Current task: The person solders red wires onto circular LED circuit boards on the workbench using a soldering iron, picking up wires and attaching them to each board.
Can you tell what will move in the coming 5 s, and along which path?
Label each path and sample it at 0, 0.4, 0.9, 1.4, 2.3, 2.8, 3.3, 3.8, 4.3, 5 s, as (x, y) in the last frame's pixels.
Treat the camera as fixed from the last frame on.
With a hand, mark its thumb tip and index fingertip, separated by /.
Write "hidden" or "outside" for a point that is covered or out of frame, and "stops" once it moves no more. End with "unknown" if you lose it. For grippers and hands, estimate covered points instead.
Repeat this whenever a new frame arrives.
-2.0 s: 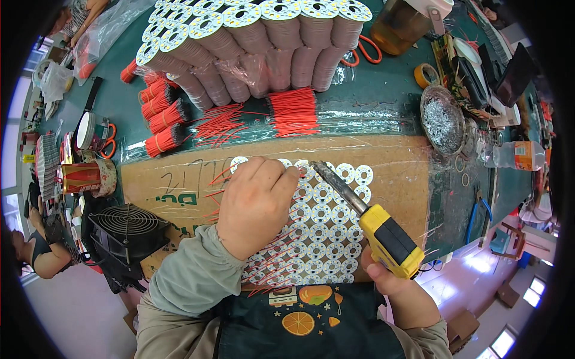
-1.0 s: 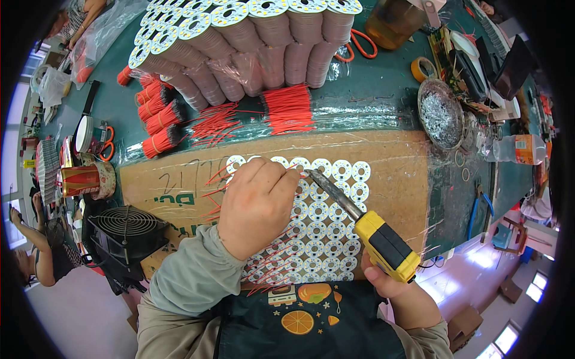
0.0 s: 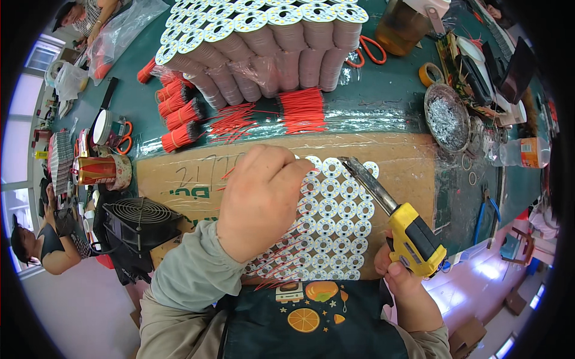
yellow and black soldering gun: (409, 228) (404, 229) (392, 230) (390, 230) (399, 240) (396, 239) (405, 241) (391, 250) (388, 251) (407, 243)
red wire: (314, 170) (324, 163) (328, 168) (329, 168) (330, 171) (333, 173) (333, 173) (324, 184) (324, 185) (311, 187)
left hand: (297, 180)/(308, 167) (311, 174)/(322, 164) (313, 178)/(324, 167) (310, 179)/(325, 166) (311, 183)/(327, 172) (315, 186)/(330, 174) (317, 185)/(330, 174) (310, 199)/(319, 188) (310, 199)/(318, 187) (302, 170)/(305, 158)
right hand: (384, 270)/(385, 229) (380, 269)/(382, 238) (373, 267)/(379, 253) (371, 267)/(378, 255) (376, 275)/(380, 259) (374, 274)/(379, 264) (380, 278)/(385, 249) (369, 285)/(375, 268) (367, 285)/(374, 266) (387, 278)/(384, 276)

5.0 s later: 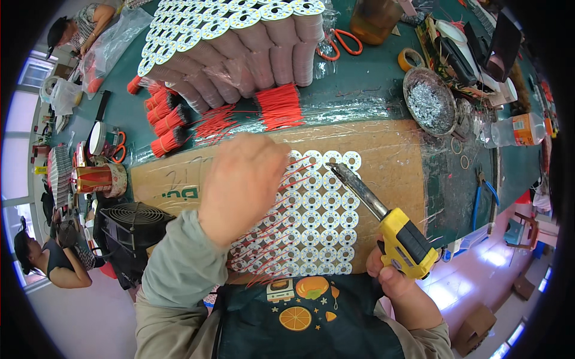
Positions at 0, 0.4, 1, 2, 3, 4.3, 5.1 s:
yellow and black soldering gun: (399, 232) (397, 227) (400, 226) (391, 246) (387, 245) (383, 257) (391, 253)
small bunch of red wires: hidden hidden (289, 109) (313, 191) (312, 190) (309, 202) (309, 202)
left hand: (282, 164)/(285, 153) (271, 106)/(273, 104) (279, 109)/(275, 107) (293, 204)/(304, 189) (293, 202)/(305, 187) (290, 215)/(301, 202) (291, 216)/(300, 200)
right hand: (379, 269)/(377, 267) (376, 271)/(375, 230) (378, 270)/(376, 228) (368, 282)/(374, 275) (366, 281)/(370, 266) (364, 292)/(368, 272) (371, 290)/(372, 268)

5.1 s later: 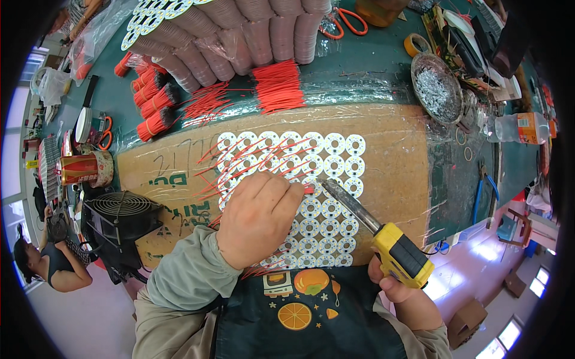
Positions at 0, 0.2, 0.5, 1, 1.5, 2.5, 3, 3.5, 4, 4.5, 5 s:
yellow and black soldering gun: (393, 245) (397, 244) (394, 251) (392, 252) (390, 251) (384, 266) (383, 265) (385, 268) (392, 269) stops
small bunch of red wires: (308, 188) (308, 191) (315, 202) (315, 198) (312, 202) (307, 210) (306, 210) (307, 210) (307, 218) (292, 222) (301, 211)
left hand: (288, 204)/(298, 187) (289, 206)/(298, 187) (288, 213)/(305, 197) (290, 210)/(307, 195) unknown
right hand: (372, 283)/(372, 260) (376, 282)/(376, 258) (374, 286)/(378, 270) (373, 284)/(378, 276) (371, 285)/(375, 270) (364, 299)/(367, 277) (363, 295)/(372, 276) (365, 296)/(371, 278) (371, 297)/(377, 290) (372, 296)/(377, 289) (372, 295)/(375, 281)

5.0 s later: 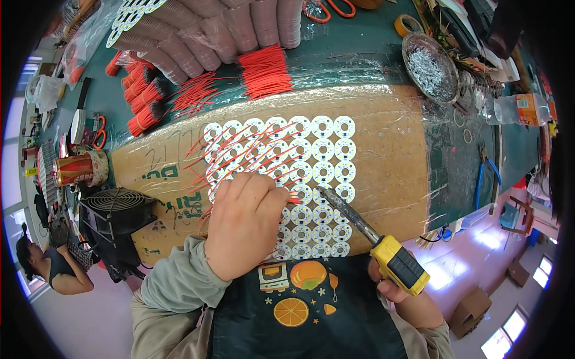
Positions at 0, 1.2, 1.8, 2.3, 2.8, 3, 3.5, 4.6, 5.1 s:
yellow and black soldering gun: (392, 256) (382, 262) (384, 261) (383, 261) (388, 262) (390, 263) (383, 268) (375, 270) (385, 272)
small bunch of red wires: (294, 198) (305, 209) (306, 209) (306, 208) (306, 207) (307, 207) (300, 218) stops
left hand: (275, 208)/(285, 196) (283, 221)/(295, 206) stops
right hand: (372, 285)/(375, 270) (368, 288)/(378, 277) (367, 290)/(373, 270) (365, 291)/(369, 266) (369, 293)/(369, 261) (370, 293)/(370, 262) (366, 297)/(376, 283) (359, 295)/(372, 284) (363, 300)/(366, 271)

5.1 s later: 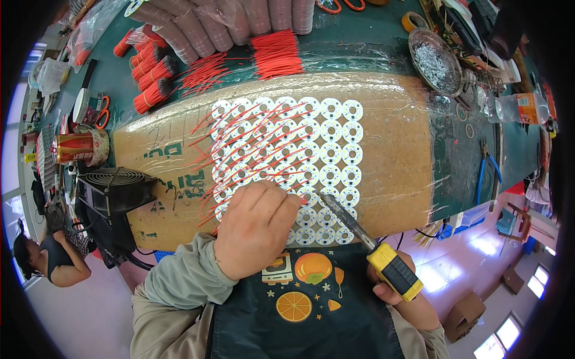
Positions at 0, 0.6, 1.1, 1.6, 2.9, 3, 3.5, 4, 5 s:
yellow and black soldering gun: (387, 263) (382, 267) (380, 266) (386, 268) (377, 273) (376, 273) (382, 273) (382, 277) (391, 276)
small bunch of red wires: (303, 200) (309, 204) (309, 204) (310, 204) (305, 218) (305, 218) (305, 217) (308, 226) (308, 225)
left hand: (282, 215)/(297, 201) (292, 222)/(302, 206) (293, 220)/(302, 205) (289, 218)/(304, 206) (288, 232)/(299, 218) (285, 232)/(299, 220) (286, 232)/(299, 219) (289, 239)/(299, 224) (288, 236)/(302, 225)
right hand: (366, 292)/(368, 262) (368, 287)/(379, 280) (366, 287)/(376, 279) (369, 291)/(378, 280) (358, 298)/(365, 273) (358, 298)/(365, 273) (363, 299)/(366, 270) (364, 300)/(368, 275) (367, 304)/(370, 278)

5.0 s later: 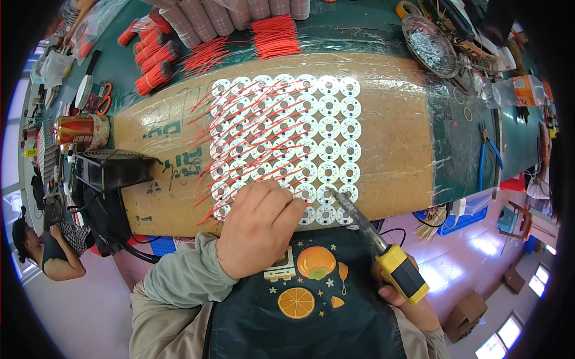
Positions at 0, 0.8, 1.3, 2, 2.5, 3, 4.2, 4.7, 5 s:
yellow and black soldering gun: (395, 264) (378, 270) (376, 268) (385, 273) (381, 273) (383, 274) (383, 272) (380, 273) (394, 270)
sheet of white circular LED boards: (284, 141) (284, 141) (284, 141) (284, 141) (284, 141) (284, 141) (272, 137) stops
left hand: (287, 217)/(301, 204) (281, 231)/(295, 217) (281, 229)/(294, 216) (287, 239)/(297, 221) (291, 239)/(301, 223) unknown
right hand: (370, 295)/(373, 266) (361, 294)/(369, 269) (357, 292)/(364, 269) (368, 297)/(373, 274) (363, 297)/(369, 271) (364, 299)/(369, 274) (363, 297)/(368, 271) (362, 297)/(368, 274) (375, 294)/(378, 275)

